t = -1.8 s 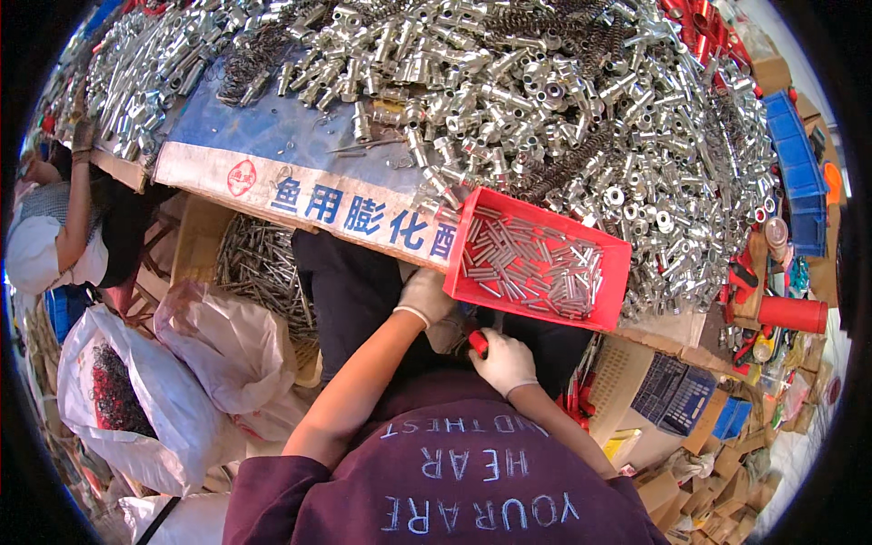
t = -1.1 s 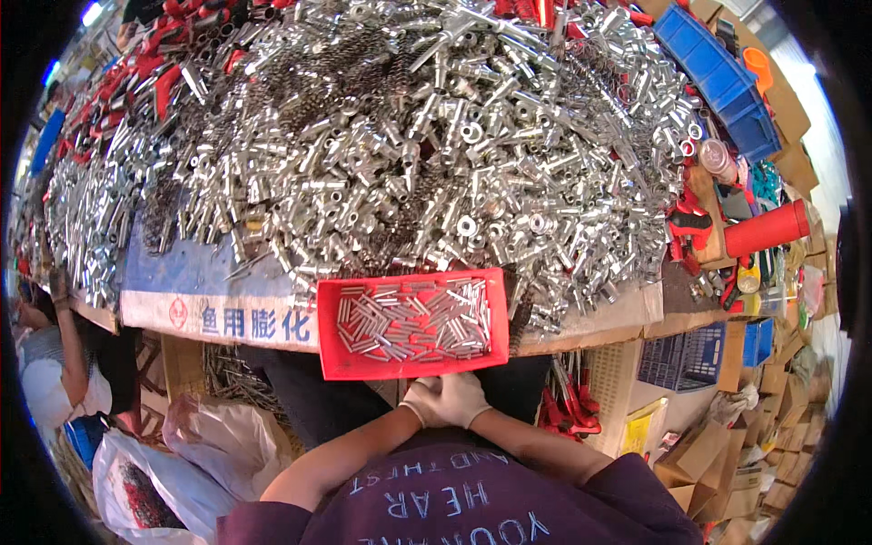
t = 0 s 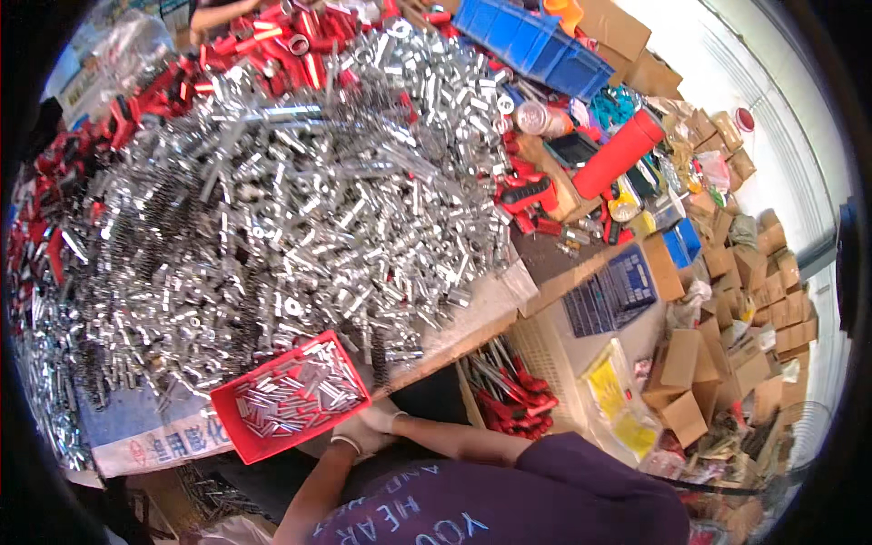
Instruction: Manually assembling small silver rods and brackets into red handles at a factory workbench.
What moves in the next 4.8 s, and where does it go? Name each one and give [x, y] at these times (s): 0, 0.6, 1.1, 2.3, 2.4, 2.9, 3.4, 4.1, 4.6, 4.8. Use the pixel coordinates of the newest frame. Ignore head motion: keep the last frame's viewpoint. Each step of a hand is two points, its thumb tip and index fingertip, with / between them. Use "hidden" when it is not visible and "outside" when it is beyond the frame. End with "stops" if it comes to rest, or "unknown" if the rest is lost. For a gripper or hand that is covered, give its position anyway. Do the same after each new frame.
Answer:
silver metal tube: hidden hidden hidden hidden hidden [133, 375] [171, 391] [308, 450] [343, 459] [314, 459]
thin silver rod: hidden hidden hidden hidden hidden hidden hidden [322, 426] [389, 402] [322, 430]
left hand: [392, 433]/[378, 417] [407, 484]/[399, 472] [437, 484]/[430, 445] [89, 303]/[90, 306] [97, 302]/[94, 302] [137, 355]/[110, 341] [181, 380]/[174, 379] [319, 460]/[311, 442] [351, 482]/[348, 452] [337, 465]/[331, 428]
right hand: [348, 402]/[352, 399] [408, 349]/[394, 361] [509, 380]/[520, 375] [380, 329]/[385, 348] [383, 328]/[386, 347] [332, 290]/[336, 281] [236, 147]/[222, 136] [290, 461]/[297, 444] [324, 453]/[319, 453] [305, 457]/[303, 455]

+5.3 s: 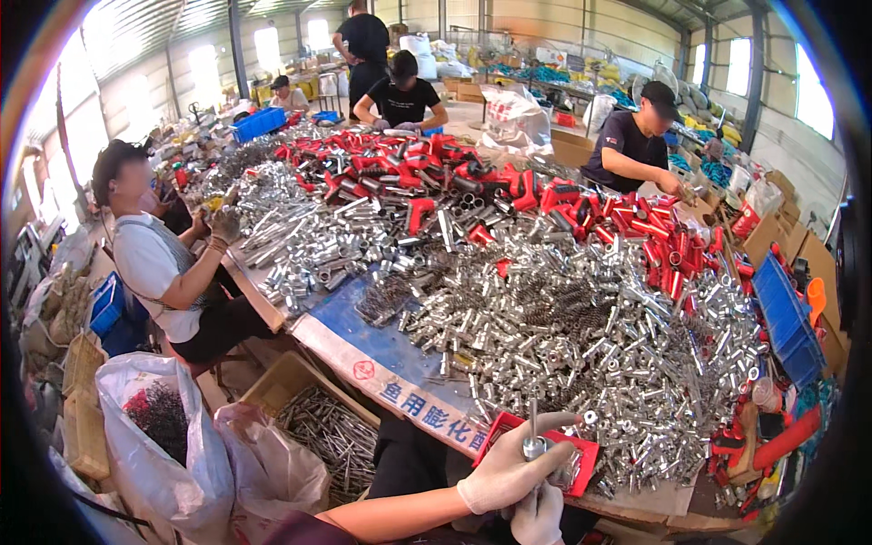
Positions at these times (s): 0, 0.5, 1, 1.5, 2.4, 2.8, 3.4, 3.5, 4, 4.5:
silver metal tube: [534, 448] [548, 477] [515, 461] [525, 455] [522, 504] [457, 375] [463, 378] stops
left hand: [569, 448]/[574, 416] [572, 433]/[581, 409] [524, 411]/[541, 386] [522, 422]/[535, 403] [505, 505]/[509, 495] [446, 385]/[450, 394] [453, 384]/[453, 397] [453, 385]/[454, 398] stops
right hand: [520, 486]/[512, 485] [514, 505]/[517, 483] [505, 503]/[494, 487] [530, 477]/[519, 469] [527, 512]/[522, 493] [651, 401]/[672, 390] [680, 362]/[687, 354] [681, 365]/[686, 356] [670, 376]/[680, 365] [654, 377]/[660, 368]

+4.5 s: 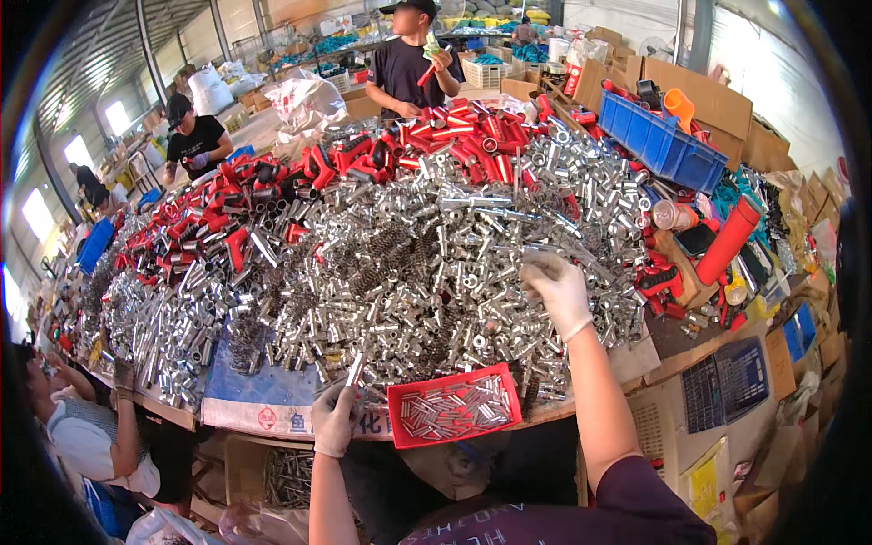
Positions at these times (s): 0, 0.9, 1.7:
silver metal tube: [354, 373] [352, 344] [511, 230]
left hand: [349, 385]/[358, 396] [370, 361]/[367, 358] [523, 249]/[508, 247]
right hand: [528, 269]/[531, 257] [527, 255]/[518, 249] [561, 243]/[529, 249]

